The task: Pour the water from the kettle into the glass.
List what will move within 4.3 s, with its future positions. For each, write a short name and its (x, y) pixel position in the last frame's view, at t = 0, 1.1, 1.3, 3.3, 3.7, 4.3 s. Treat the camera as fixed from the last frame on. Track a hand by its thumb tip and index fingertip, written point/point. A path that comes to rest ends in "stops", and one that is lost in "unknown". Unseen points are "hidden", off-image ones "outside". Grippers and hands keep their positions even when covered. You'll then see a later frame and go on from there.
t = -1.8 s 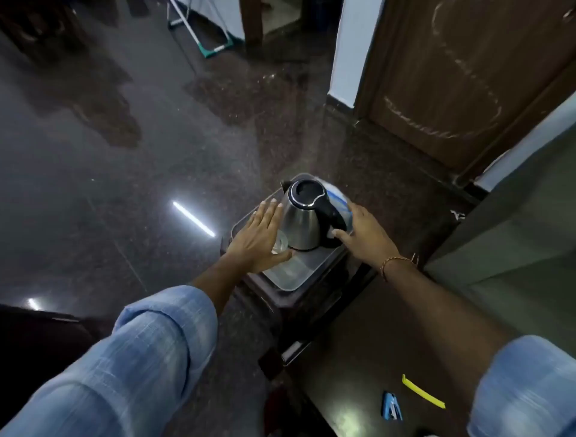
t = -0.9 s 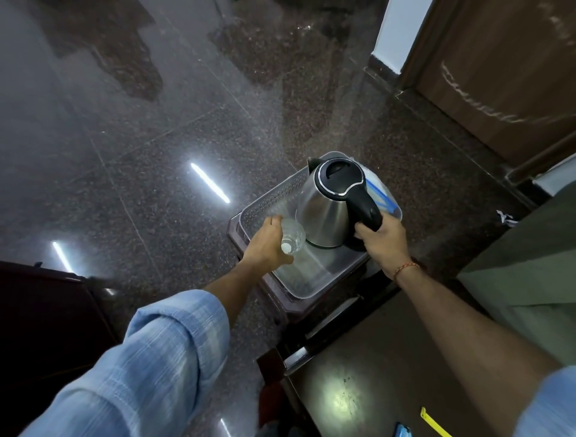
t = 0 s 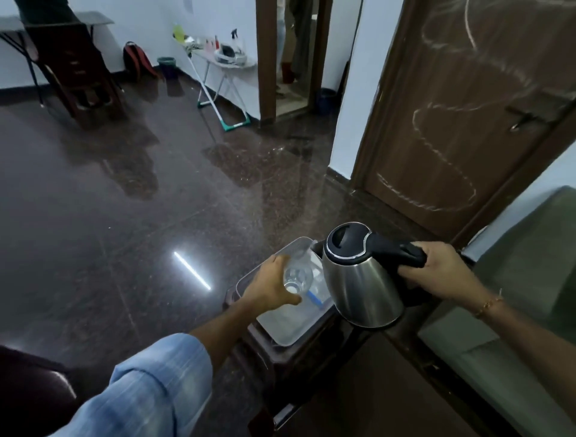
steel electric kettle: (364, 278) (413, 301) (416, 300) hidden (413, 296) (367, 285)
clear drinking glass: (297, 278) (319, 293) (321, 293) (324, 294) (320, 290) (298, 281)
left hand: (303, 302)/(290, 258) (327, 318)/(316, 262) (328, 319)/(318, 263) (329, 322)/(319, 263) (326, 318)/(316, 261) (308, 302)/(292, 255)
right hand: (400, 272)/(404, 270) (398, 255)/(413, 249) (393, 252)/(411, 245) unknown

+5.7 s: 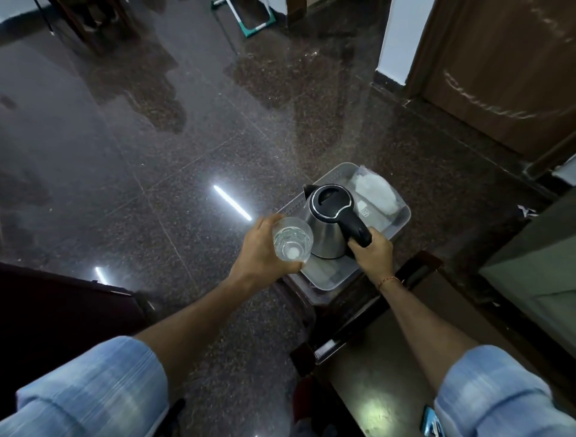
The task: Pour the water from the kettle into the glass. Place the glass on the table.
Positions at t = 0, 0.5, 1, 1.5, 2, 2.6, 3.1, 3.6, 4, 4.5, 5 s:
steel electric kettle: (330, 222) (336, 235) stops
clear drinking glass: (292, 241) (333, 232) (515, 308) outside outside outside outside outside stops
left hand: (303, 266)/(284, 217) (345, 263)/(329, 205) (519, 353)/(522, 284) outside outside outside outside outside outside outside outside
right hand: (349, 242)/(359, 244) (397, 248)/(422, 219) outside outside outside outside outside outside outside outside outside

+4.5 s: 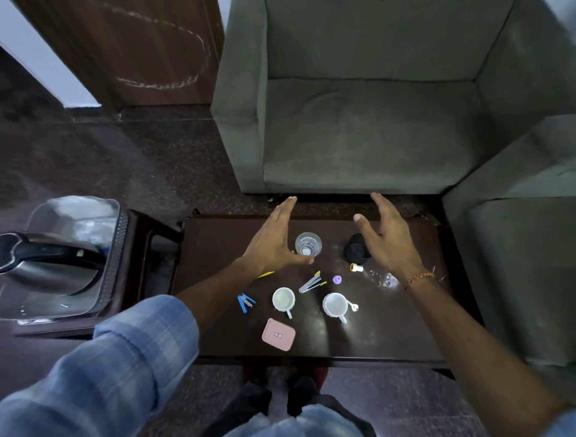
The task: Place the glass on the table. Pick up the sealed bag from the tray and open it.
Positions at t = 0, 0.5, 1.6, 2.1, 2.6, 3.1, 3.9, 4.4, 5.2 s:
clear zip bag with blue seal: (83, 222) (83, 222) (83, 222) (83, 222) (83, 221) (50, 215) (50, 202) (32, 163) (28, 176)
white tissue: (85, 208) (85, 208) (85, 208) (85, 208) (79, 208) (57, 215) (60, 187) (69, 147) hidden
left hand: (314, 261)/(293, 196) (276, 263)/(247, 198) (13, 248)/outside (21, 237)/outside (34, 238)/outside (22, 225)/outside (51, 263)/(30, 214) outside (62, 201)/(62, 193)
right hand: (358, 216)/(373, 194) (319, 213)/(331, 190) (28, 199)/(39, 171) (72, 201)/(79, 181) (84, 207)/(86, 194) (59, 189)/(54, 190) (71, 177)/(70, 179) (60, 139)/(55, 133) (22, 182)/(46, 194)

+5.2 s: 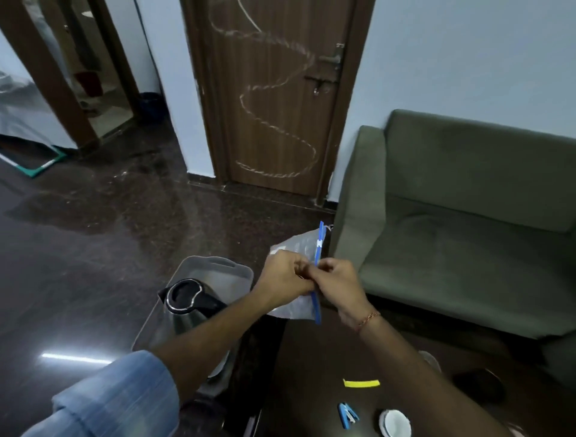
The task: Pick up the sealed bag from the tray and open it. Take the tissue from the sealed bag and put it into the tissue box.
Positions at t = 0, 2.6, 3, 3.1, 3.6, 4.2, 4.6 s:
clear zip bag with blue seal: (299, 261) (500, 414) (482, 408) (474, 396) (457, 358) (480, 367) (484, 373)
white tissue: hidden hidden (473, 406) (509, 436) (559, 396) (502, 390) (486, 391)
left hand: (305, 284)/(309, 278) (453, 328)/(441, 329) (431, 340)/(435, 346) (418, 333)/(423, 339) (415, 319)/(420, 324) (446, 336)/(452, 338) (454, 344)/(458, 346)

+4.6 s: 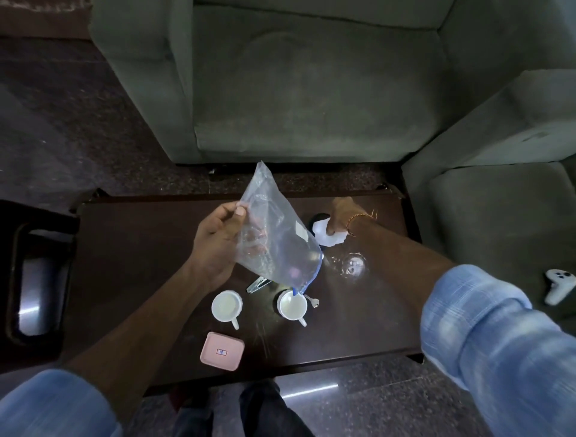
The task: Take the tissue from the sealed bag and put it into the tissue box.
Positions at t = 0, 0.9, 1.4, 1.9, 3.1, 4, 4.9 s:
clear zip bag with blue seal: (277, 234) (278, 240) (244, 238) (258, 290) (406, 271) (381, 259) (378, 264)
left hand: (243, 208)/(250, 209) (251, 211)/(260, 211) (115, 159)/(182, 183) (199, 252)/(213, 247) (375, 238)/(393, 225) (314, 267)/(333, 257) (261, 296)/(278, 278)
right hand: (334, 235)/(337, 220) (305, 203)/(300, 193) (276, 222)/(265, 196) (313, 256)/(302, 245) (412, 292)/(414, 292) (372, 275)/(382, 262) (356, 304)/(375, 287)

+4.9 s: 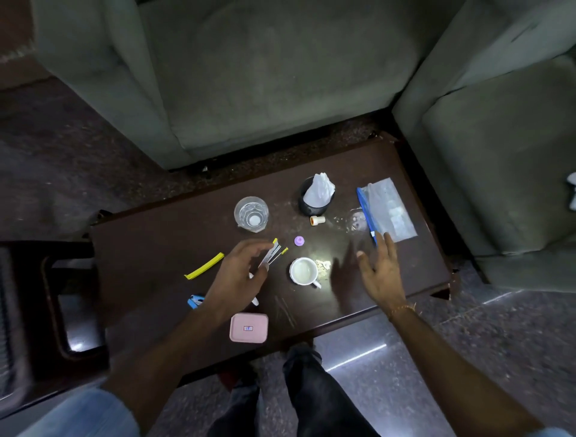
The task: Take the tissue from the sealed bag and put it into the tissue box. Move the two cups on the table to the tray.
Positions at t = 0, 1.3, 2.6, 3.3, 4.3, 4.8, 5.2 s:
white cup: (252, 287) (244, 288) (194, 292) outside outside outside outside
white cup: (303, 271) (304, 272) (252, 273) outside outside (4, 266) (10, 269)
left hand: (263, 266)/(274, 245) (217, 325)/(223, 287) (147, 365)/(140, 312) outside outside outside outside
right hand: (361, 254)/(377, 233) (293, 298)/(314, 256) (217, 335)/(230, 287) outside outside outside outside

